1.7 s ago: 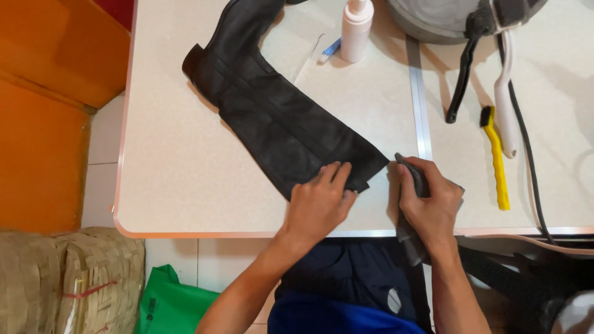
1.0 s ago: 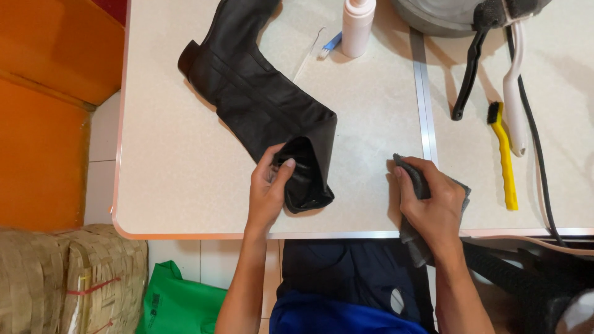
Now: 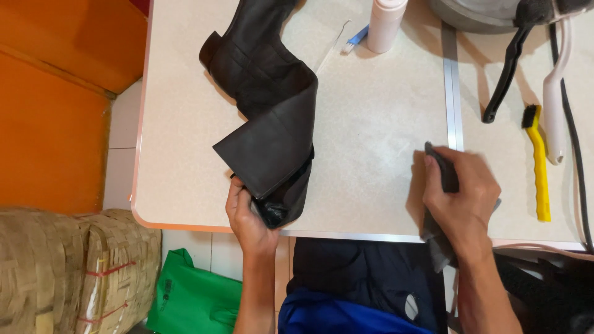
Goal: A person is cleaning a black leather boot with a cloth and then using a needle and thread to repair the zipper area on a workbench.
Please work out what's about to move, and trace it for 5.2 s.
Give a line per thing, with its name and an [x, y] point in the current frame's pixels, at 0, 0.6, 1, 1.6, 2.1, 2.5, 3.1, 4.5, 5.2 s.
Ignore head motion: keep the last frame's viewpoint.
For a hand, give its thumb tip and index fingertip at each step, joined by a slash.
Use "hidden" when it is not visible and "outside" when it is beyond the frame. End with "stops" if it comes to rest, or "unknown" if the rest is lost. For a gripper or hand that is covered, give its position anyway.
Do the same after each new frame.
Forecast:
tall black leather boot: [274, 102] [263, 103] [222, 99] [258, 130] [256, 134] [256, 132] [252, 129] [266, 136] [268, 142]
gray cloth: [445, 199] [454, 192] [454, 192] [454, 192] [454, 192] [454, 192] [454, 192] [324, 128] [319, 130]
left hand: [252, 189]/[254, 187] [198, 129]/[227, 119] [216, 89]/[248, 80] [166, 119]/[191, 108] [224, 132]/[217, 117] [221, 107]/[233, 86] [250, 114]/[234, 100] [289, 150]/[284, 137] [288, 152]/[284, 140]
right hand: [431, 157]/[436, 151] [336, 214]/[273, 161] [269, 256]/[251, 249] [373, 232]/[310, 234] [334, 192]/[319, 178] [328, 208]/[331, 191] [325, 193]/[337, 192] [315, 141]/[294, 136] [319, 145]/[288, 151]

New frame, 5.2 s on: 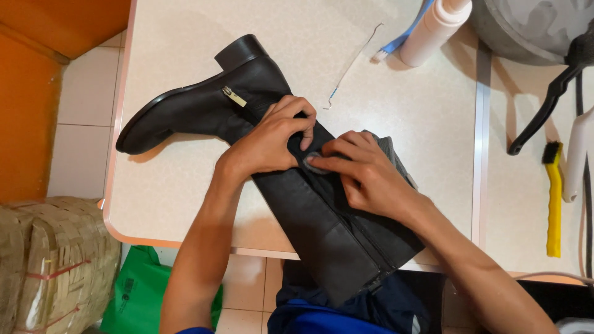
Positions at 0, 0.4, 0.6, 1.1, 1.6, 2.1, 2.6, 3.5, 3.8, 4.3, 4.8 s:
gray cloth: [376, 160] [384, 158] [441, 152] [464, 149] stops
double-ended metal hook pick: [353, 66] [353, 66] [353, 66] [338, 78] [402, 135] [390, 164] stops
left hand: [300, 162]/[299, 149] [295, 158]/[301, 148] [296, 161]/[308, 149] [307, 170]/[307, 167] [313, 170]/[323, 168] [316, 176]/[318, 164] stops
right hand: [345, 163]/[311, 167] [345, 169]/[317, 179] [398, 176]/[397, 189] [336, 86]/[338, 96] [366, 139]/[353, 136] [357, 170]/[341, 170] [356, 170]/[338, 172] [355, 172]/[340, 174] stops

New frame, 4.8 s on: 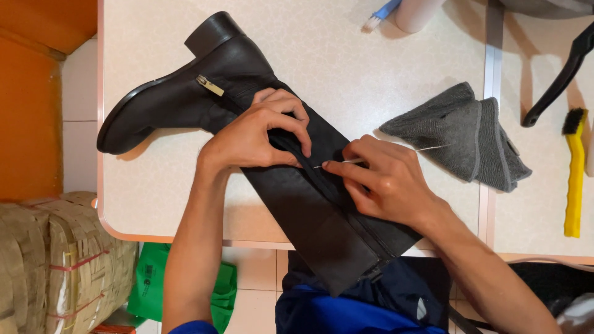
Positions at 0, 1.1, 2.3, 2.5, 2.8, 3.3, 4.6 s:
double-ended metal hook pick: [381, 156] [384, 155] [380, 161] [388, 158] [416, 187] [437, 210] [435, 212]
left hand: [305, 168]/[306, 155] [306, 168]/[306, 155] [307, 168]/[306, 152] [308, 172]/[309, 152] [315, 179]/[316, 158] [318, 178]/[310, 161] [320, 176]/[312, 162]
right hand: [347, 167]/[330, 170] [351, 163]/[331, 170] [349, 165]/[327, 172] [357, 163]/[335, 170] [388, 181]/[363, 185] [399, 206]/[380, 207] [398, 211]/[378, 211]

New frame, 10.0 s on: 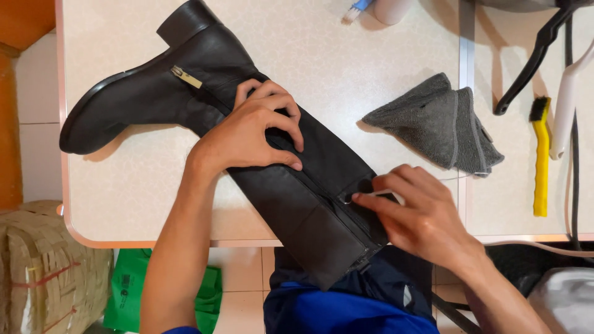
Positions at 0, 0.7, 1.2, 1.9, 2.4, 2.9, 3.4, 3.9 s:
double-ended metal hook pick: [416, 186] [469, 160] [380, 166] [362, 169] [388, 167] [401, 176] [418, 173] [409, 161]
left hand: [306, 169]/[299, 152] [301, 172]/[299, 154] [302, 154]/[300, 155] [303, 154]/[298, 151] [303, 150]/[296, 149] [304, 217]/[303, 197] [313, 300]/[277, 268] [304, 277]/[256, 249]
right hand: [377, 198]/[358, 202] [424, 150]/[403, 155] [344, 165]/[327, 158] [323, 166]/[311, 167] [354, 160]/[335, 163] [340, 163]/[354, 172] [352, 156]/[384, 175] [382, 150]/[375, 152]

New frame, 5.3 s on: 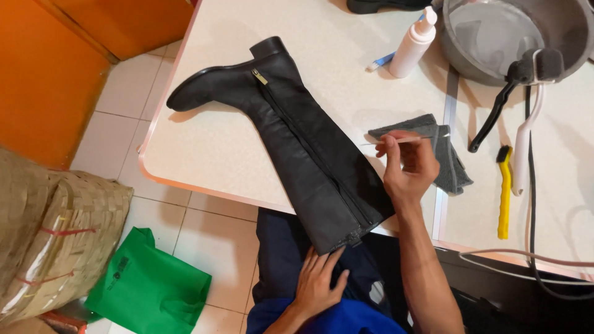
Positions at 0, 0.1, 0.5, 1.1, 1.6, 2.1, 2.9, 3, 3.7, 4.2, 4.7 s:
double-ended metal hook pick: [407, 140] [410, 144] [404, 156] [408, 167] [409, 167] [418, 166] [414, 167] [416, 167] [414, 168] [417, 165] [419, 162]
left hand: [346, 270]/[344, 245] [358, 257]/[351, 242] [366, 256]/[357, 235] [355, 252]/[361, 242] [337, 178]/[334, 180] [346, 187]/[327, 170] [343, 191]/[325, 173] [343, 191]/[325, 173] [342, 193]/[326, 174] [337, 185]/[319, 160] [355, 194]/[320, 155]
right hand: [391, 136]/[392, 142] [394, 138]/[394, 146] [392, 149]/[397, 152] [378, 174]/[382, 172] [375, 175]/[384, 173] [384, 172]/[385, 172] [382, 173]/[382, 174] [383, 173]/[384, 174] [378, 173]/[383, 174] [387, 180]/[386, 182] [389, 180]/[392, 183]

